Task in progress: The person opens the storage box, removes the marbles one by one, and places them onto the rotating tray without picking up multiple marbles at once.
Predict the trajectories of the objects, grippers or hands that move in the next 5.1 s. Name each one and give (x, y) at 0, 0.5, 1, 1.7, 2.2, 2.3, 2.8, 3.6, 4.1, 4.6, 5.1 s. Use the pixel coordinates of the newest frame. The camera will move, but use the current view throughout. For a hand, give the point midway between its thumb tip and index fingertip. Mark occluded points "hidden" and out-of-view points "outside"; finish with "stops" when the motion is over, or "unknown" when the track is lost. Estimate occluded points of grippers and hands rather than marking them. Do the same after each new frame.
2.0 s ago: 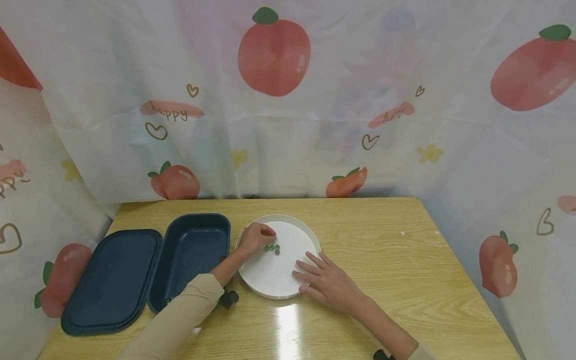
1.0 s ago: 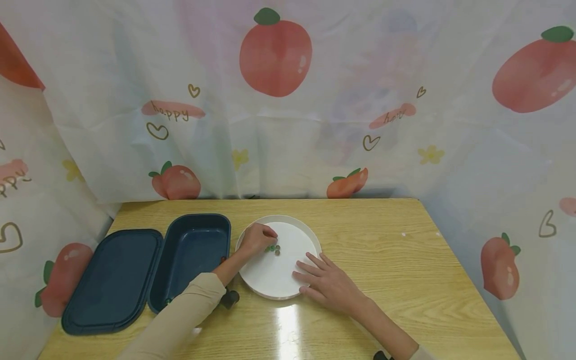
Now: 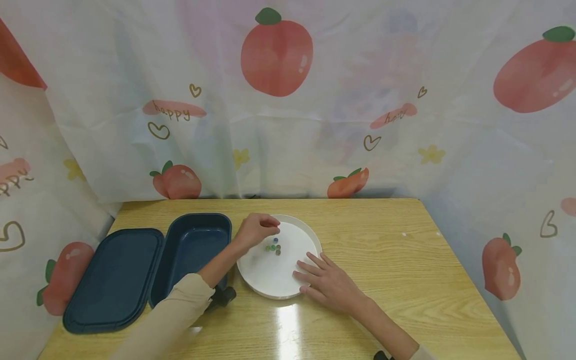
red glass marble: hidden hidden hidden hidden hidden hidden hidden (224, 250) (226, 235) (248, 230) (263, 231)
left hand: (289, 227) (273, 223) (243, 230) (237, 245) (236, 252) (235, 253) (235, 254) (236, 250) (239, 235) (259, 230) (273, 230)

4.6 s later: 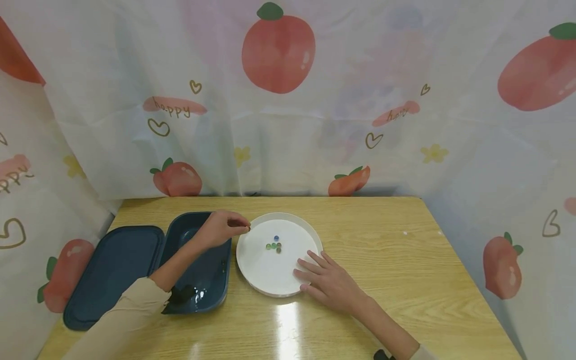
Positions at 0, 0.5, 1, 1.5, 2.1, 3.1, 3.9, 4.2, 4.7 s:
red glass marble: (248, 228) (263, 230) (271, 230) (278, 232) (274, 237) stops
left hand: (260, 228) (274, 228) (283, 229) (290, 230) (285, 235) (284, 238) (283, 236) (283, 229) (277, 221)

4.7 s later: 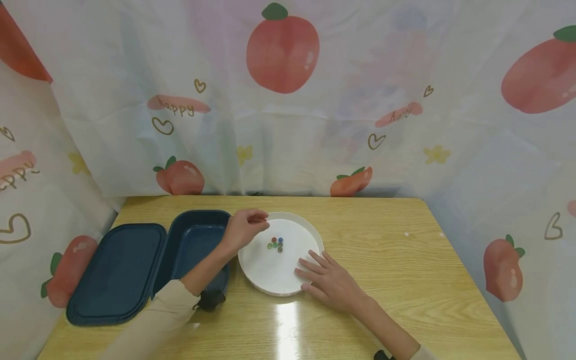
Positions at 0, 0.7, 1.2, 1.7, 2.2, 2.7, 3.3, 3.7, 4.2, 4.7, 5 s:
dark olive glass marble: hidden hidden hidden hidden hidden hidden (223, 253) (224, 242) (238, 236) (261, 234) (268, 234)
left hand: (279, 220) (245, 230) (237, 244) (236, 253) (235, 255) (236, 257) (235, 251) (236, 240) (249, 233) (272, 233) (278, 232)

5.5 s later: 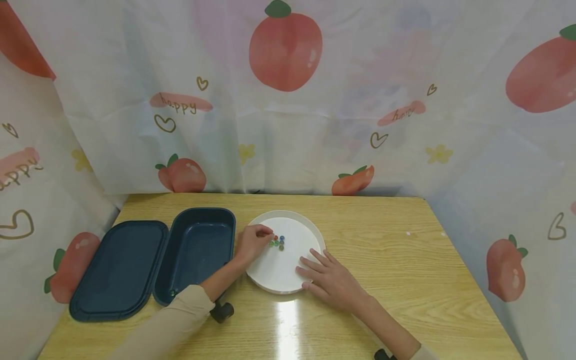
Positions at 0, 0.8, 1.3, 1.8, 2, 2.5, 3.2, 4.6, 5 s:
left hand: (283, 234) (282, 236) (283, 236) (284, 237) (284, 236) (283, 226) (253, 227) (239, 262) (239, 264)

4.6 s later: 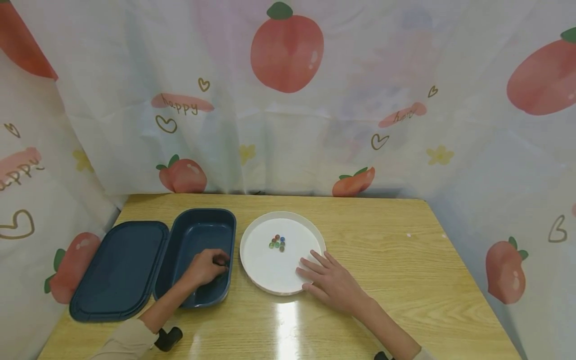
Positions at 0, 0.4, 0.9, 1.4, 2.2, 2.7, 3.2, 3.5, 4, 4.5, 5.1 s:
brown glass marble: hidden hidden (225, 253) (242, 239) (271, 236) stops
left hand: (240, 263) (240, 265) (238, 251) (254, 239) (282, 234) (283, 233) (280, 234) (281, 233) (282, 234) (282, 235) (279, 227)

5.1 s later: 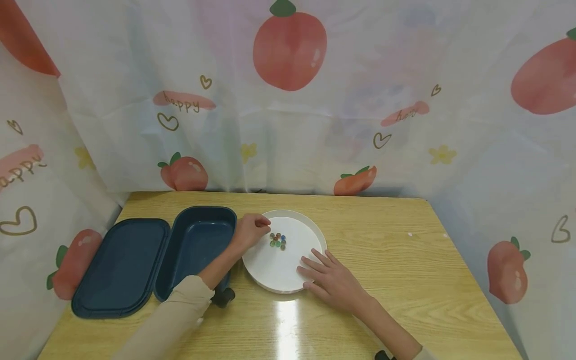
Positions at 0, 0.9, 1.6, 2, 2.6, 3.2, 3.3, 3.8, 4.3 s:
left hand: (280, 226) (243, 237) (209, 268) (198, 277) (191, 276) (194, 278) (194, 279) (198, 268) (221, 254)

